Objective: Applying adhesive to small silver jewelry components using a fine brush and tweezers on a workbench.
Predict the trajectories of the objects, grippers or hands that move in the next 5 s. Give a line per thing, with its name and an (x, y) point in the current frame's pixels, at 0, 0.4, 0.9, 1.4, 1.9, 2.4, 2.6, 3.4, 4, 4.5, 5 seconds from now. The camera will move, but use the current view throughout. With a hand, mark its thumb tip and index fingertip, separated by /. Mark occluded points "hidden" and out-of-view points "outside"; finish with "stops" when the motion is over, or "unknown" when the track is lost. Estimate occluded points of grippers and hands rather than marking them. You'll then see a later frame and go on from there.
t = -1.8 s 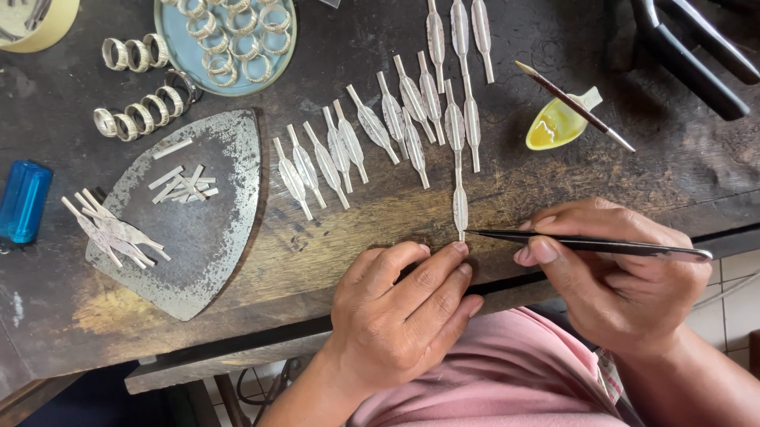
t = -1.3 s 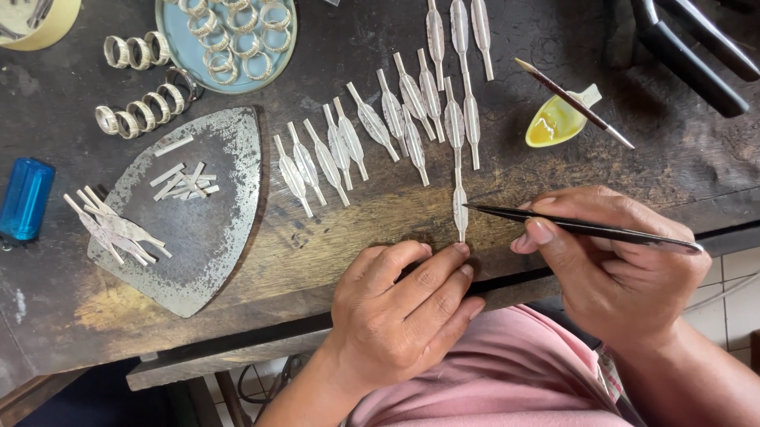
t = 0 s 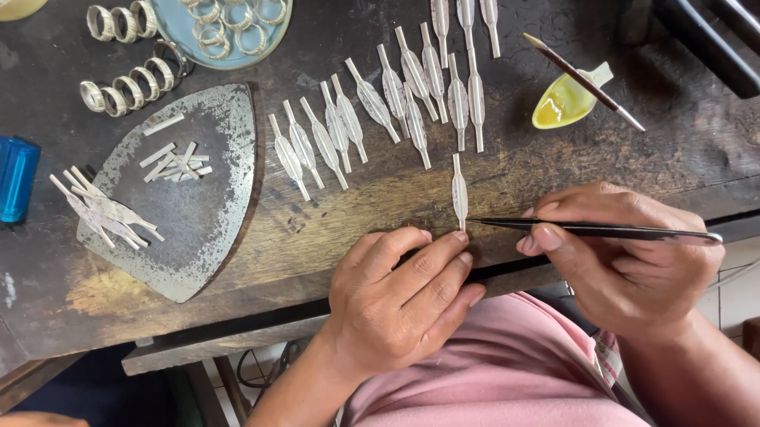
black metal tweezers: (596, 230) (591, 231) (589, 232) (586, 214) (594, 229) (594, 229) (594, 221) (580, 217) (584, 219) (583, 222) (594, 218)
left hand: (483, 281)/(467, 257) (482, 281)/(467, 255) (485, 280)/(470, 254) (483, 282)/(470, 254) (476, 258)/(455, 240) (479, 257)/(457, 238) (478, 259)/(456, 242) (479, 268)/(453, 251) (481, 266)/(451, 259) (475, 264)/(447, 255) (474, 266)/(448, 260)
right hand: (539, 219)/(548, 213) (534, 218)/(541, 216) (531, 218)/(543, 220) (533, 203)/(543, 191) (535, 213)/(542, 211) (534, 215)/(545, 212) (541, 207)/(549, 202) (530, 202)/(538, 192) (533, 202)/(546, 195) (537, 210)/(541, 202) (539, 208)/(556, 198)

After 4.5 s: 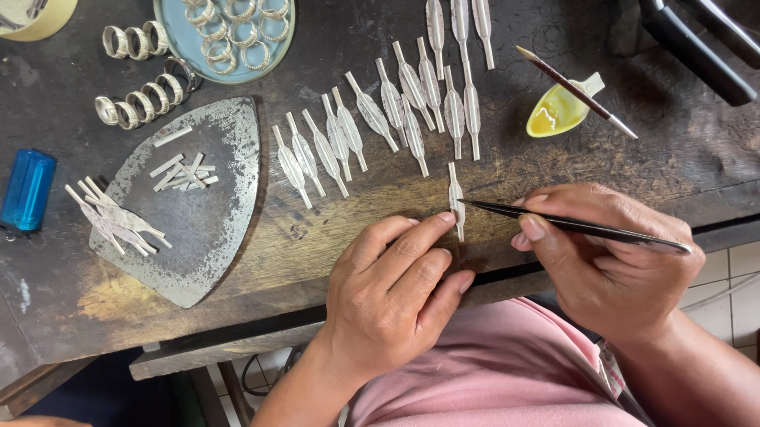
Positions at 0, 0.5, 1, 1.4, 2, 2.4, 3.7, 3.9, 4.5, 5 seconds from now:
black metal tweezers: (576, 225) (586, 222) (576, 231) (562, 221) (579, 234) (575, 233) (576, 226) (578, 228) (637, 224) (602, 240)
leaf-shaped silver ring blank: (456, 202) (456, 202) (456, 202) (456, 202) (456, 202) (456, 202) (456, 202) (456, 202) (473, 208) (465, 229)
left hand: (471, 267)/(444, 259) (470, 270)/(444, 264) (485, 299)/(457, 283) (483, 293)/(458, 281) (481, 291)/(457, 273) (480, 290)/(460, 270) (486, 299)/(465, 279) (486, 299)/(464, 277) (467, 273)/(446, 264) (453, 257)/(437, 247)
right hand: (530, 215)/(535, 206) (532, 213)/(549, 202) (529, 220)/(531, 223) (521, 210)/(527, 211) (529, 221)/(539, 218) (526, 219)/(532, 216) (528, 217)/(538, 210) (531, 217)/(540, 212) (569, 216)/(588, 202) (536, 237)/(549, 231)

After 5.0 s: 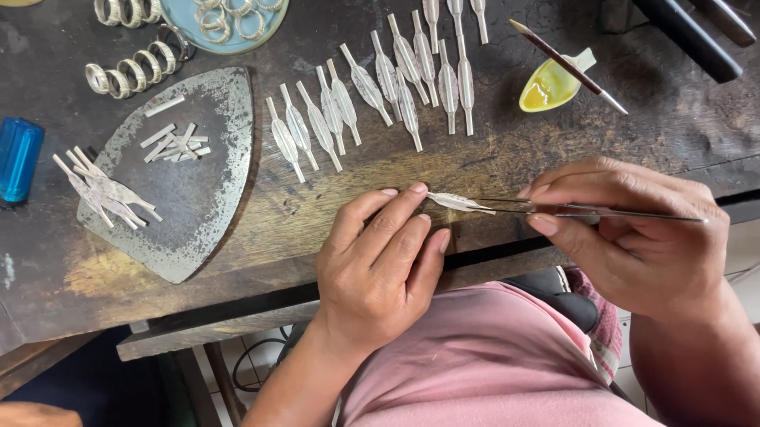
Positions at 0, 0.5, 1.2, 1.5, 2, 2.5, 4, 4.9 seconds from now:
black metal tweezers: (590, 210) (595, 205) (612, 182) (622, 197) (570, 183) (537, 198) (512, 249) (493, 210)
small thin silver strip: (456, 200) (456, 200) (470, 170) (453, 194) (457, 204) (464, 232) (454, 225) (451, 197)
left hand: (444, 228)/(428, 220) (443, 228)/(428, 219) (443, 236)/(430, 222) (433, 206)/(436, 193) (427, 206)/(443, 206) (443, 239)/(464, 237) (433, 225)/(449, 225) (428, 234)/(418, 211)
right hand: (526, 210)/(538, 203) (532, 201)/(546, 198) (551, 177)/(562, 169) (560, 202)/(577, 190) (515, 209)/(487, 193) (486, 225)/(466, 212) (484, 212)/(469, 216) (511, 190)/(477, 191)

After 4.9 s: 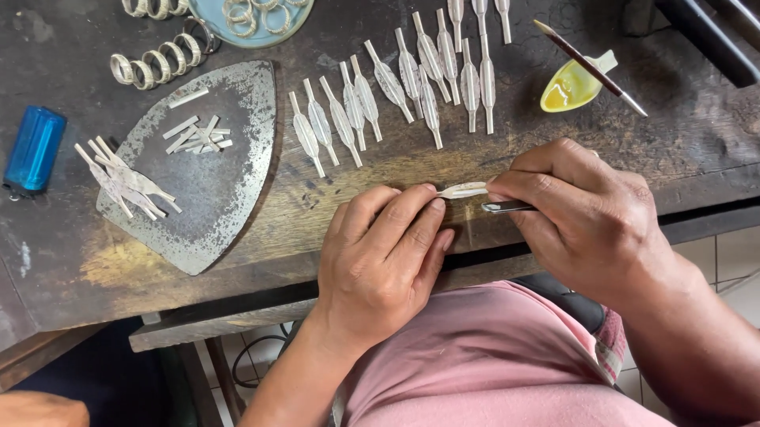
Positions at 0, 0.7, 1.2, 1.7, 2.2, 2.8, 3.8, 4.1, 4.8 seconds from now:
black metal tweezers: (511, 206) (506, 205) (627, 184) (580, 194) (600, 191) (570, 214) (608, 185) (600, 189) (591, 213)
left hand: (449, 228)/(439, 205) (447, 225)/(435, 206) (449, 226)/(438, 206) (450, 221)/(440, 202) (451, 222)/(441, 203) (452, 225)/(440, 206) (466, 238)/(450, 229) (474, 254)/(467, 234) (480, 269)/(469, 236)
right hand: (530, 187)/(495, 187) (534, 185)/(494, 180) (653, 182)/(587, 170) (516, 188)/(521, 178) (534, 184)/(539, 183) (508, 207)/(512, 200) (542, 170)/(545, 173) (539, 176)/(542, 172) (527, 207)/(531, 203)

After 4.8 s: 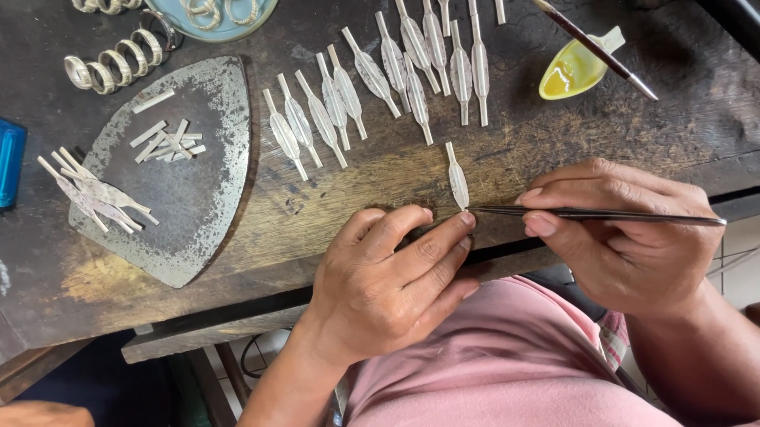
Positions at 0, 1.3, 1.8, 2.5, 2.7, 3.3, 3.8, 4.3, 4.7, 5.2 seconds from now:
black metal tweezers: (597, 215) (603, 194) (597, 203) (565, 223) (547, 194) (514, 193) stops
left hand: (477, 277)/(465, 241) (482, 302)/(464, 261) (478, 290)/(462, 256) (476, 263)/(458, 214) (478, 260)/(458, 207) (482, 252)/(456, 205) (484, 259)/(458, 206) (486, 259)/(456, 208) (466, 270)/(445, 233) (478, 287)/(457, 251)
right hand: (527, 209)/(531, 204) (528, 180)/(534, 185) (522, 192)/(529, 204) (573, 219)/(542, 178) (582, 200)/(493, 178) (524, 208)/(485, 186) (527, 208)/(484, 182) (553, 204)/(489, 190) (562, 205)/(488, 189) (561, 204)/(540, 181)

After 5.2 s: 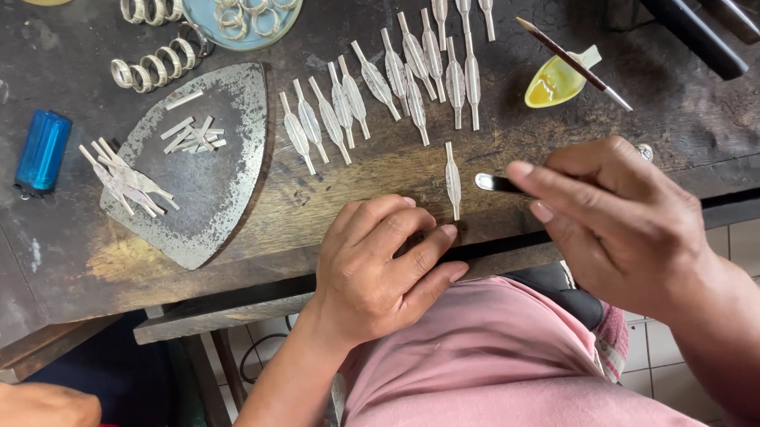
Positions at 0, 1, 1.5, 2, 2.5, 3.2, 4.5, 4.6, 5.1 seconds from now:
black metal tweezers: (505, 184) (580, 199) (572, 206) (571, 207) (583, 198) (565, 190) (588, 179) (587, 181) (580, 180)
left hand: (466, 264)/(449, 232) (473, 253)/(463, 220) (469, 239)/(460, 214) (470, 238)/(459, 212) (471, 237)/(460, 214) (466, 233)/(460, 211) (471, 233)/(458, 211) (471, 235)/(461, 214) (462, 235)/(447, 221)
right hand: (545, 193)/(524, 170) (533, 204)/(544, 187) (525, 206)/(535, 196) (526, 204)/(533, 197) (534, 197)/(543, 183) (518, 186)/(529, 173) (543, 175)/(554, 165) (539, 176)/(554, 166) (536, 171)/(545, 167)

